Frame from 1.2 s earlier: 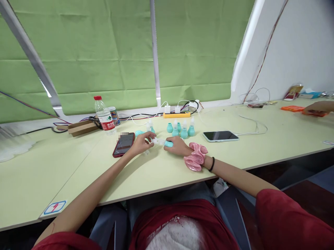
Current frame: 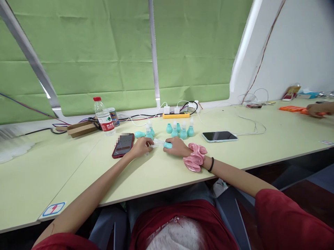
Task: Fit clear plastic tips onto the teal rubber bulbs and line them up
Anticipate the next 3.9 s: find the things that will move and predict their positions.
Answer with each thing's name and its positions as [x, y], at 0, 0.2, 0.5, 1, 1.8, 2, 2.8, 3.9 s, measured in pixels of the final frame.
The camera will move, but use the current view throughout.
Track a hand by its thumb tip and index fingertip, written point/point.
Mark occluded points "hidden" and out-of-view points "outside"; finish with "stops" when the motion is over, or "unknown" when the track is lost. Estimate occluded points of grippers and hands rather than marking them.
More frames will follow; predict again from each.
left hand: [152, 148]/[154, 145] [152, 147]/[154, 143] [152, 146]/[155, 143] [153, 147]/[156, 144] [153, 146]/[153, 146] [152, 146]/[154, 143] [151, 145]/[153, 142] [156, 139]/[156, 140]

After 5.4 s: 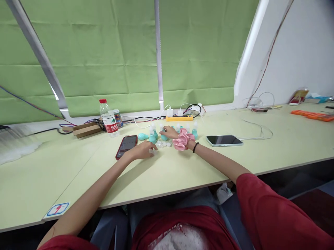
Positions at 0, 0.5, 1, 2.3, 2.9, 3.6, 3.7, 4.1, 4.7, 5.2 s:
left hand: [153, 156]/[158, 152] [166, 154]/[167, 143] [164, 152]/[167, 144] [160, 151]/[164, 147] [164, 152]/[165, 152] [165, 155]/[167, 151] stops

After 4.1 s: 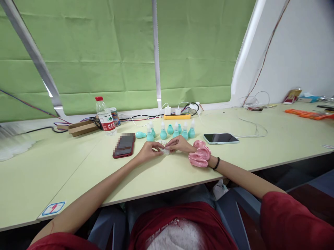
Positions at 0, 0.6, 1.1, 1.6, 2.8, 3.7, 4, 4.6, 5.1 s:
right hand: [167, 148]/[165, 147] [170, 143]/[167, 144] [167, 150]/[168, 151] [169, 149]/[166, 149] [166, 157]/[165, 155] [167, 154]/[163, 152] [167, 154]/[163, 152] [166, 154]/[161, 151] [166, 152]/[162, 149]

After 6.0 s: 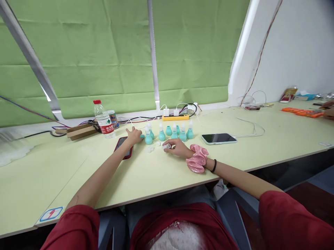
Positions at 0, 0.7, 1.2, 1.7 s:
teal rubber bulb: [141, 137] [153, 154] [153, 156] [151, 156]
clear plastic tip: [167, 147] [165, 150] [164, 154] [163, 155]
left hand: [142, 138]/[142, 135] [163, 159]/[160, 153] [161, 160]/[160, 154] [160, 160]/[158, 155]
right hand: [165, 150]/[164, 148] [166, 150]/[163, 149] [165, 157]/[170, 160] [162, 158]/[164, 161]

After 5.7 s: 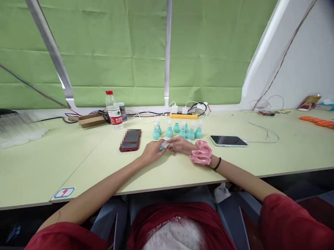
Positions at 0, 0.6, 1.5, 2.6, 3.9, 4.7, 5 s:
teal rubber bulb: [161, 147] [162, 146] [161, 148] hidden [149, 134] stops
clear plastic tip: [166, 144] [168, 141] [167, 145] [169, 149] [147, 124] stops
left hand: [166, 148]/[167, 145] [168, 148]/[164, 149] [167, 149]/[160, 149] [164, 152]/[160, 151] [153, 125]/[147, 123] [151, 124]/[146, 119] [168, 140]/[171, 133]

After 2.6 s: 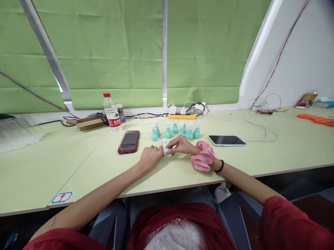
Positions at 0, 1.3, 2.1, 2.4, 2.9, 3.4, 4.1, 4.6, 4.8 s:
clear plastic tip: [167, 151] [145, 126] stops
small clear plastic piece: hidden hidden hidden hidden hidden [187, 141] [178, 144] stops
small clear plastic piece: hidden [159, 143] [159, 143] hidden hidden hidden [166, 144] [151, 154] [151, 154]
left hand: [162, 153]/[159, 152] [151, 127]/[145, 125] [149, 126]/[144, 121] [166, 142]/[169, 134] [171, 148]/[172, 139] [171, 147]/[172, 139] [161, 143]/[165, 142] [152, 137]/[158, 137] [156, 143]/[157, 142]
right hand: [168, 154]/[166, 153] [166, 143]/[165, 145] [171, 139]/[170, 142] [175, 136]/[173, 138] [177, 138]/[177, 140] [191, 140]/[191, 140] [181, 146]/[178, 142] [179, 142]/[175, 140] [179, 140]/[173, 139]

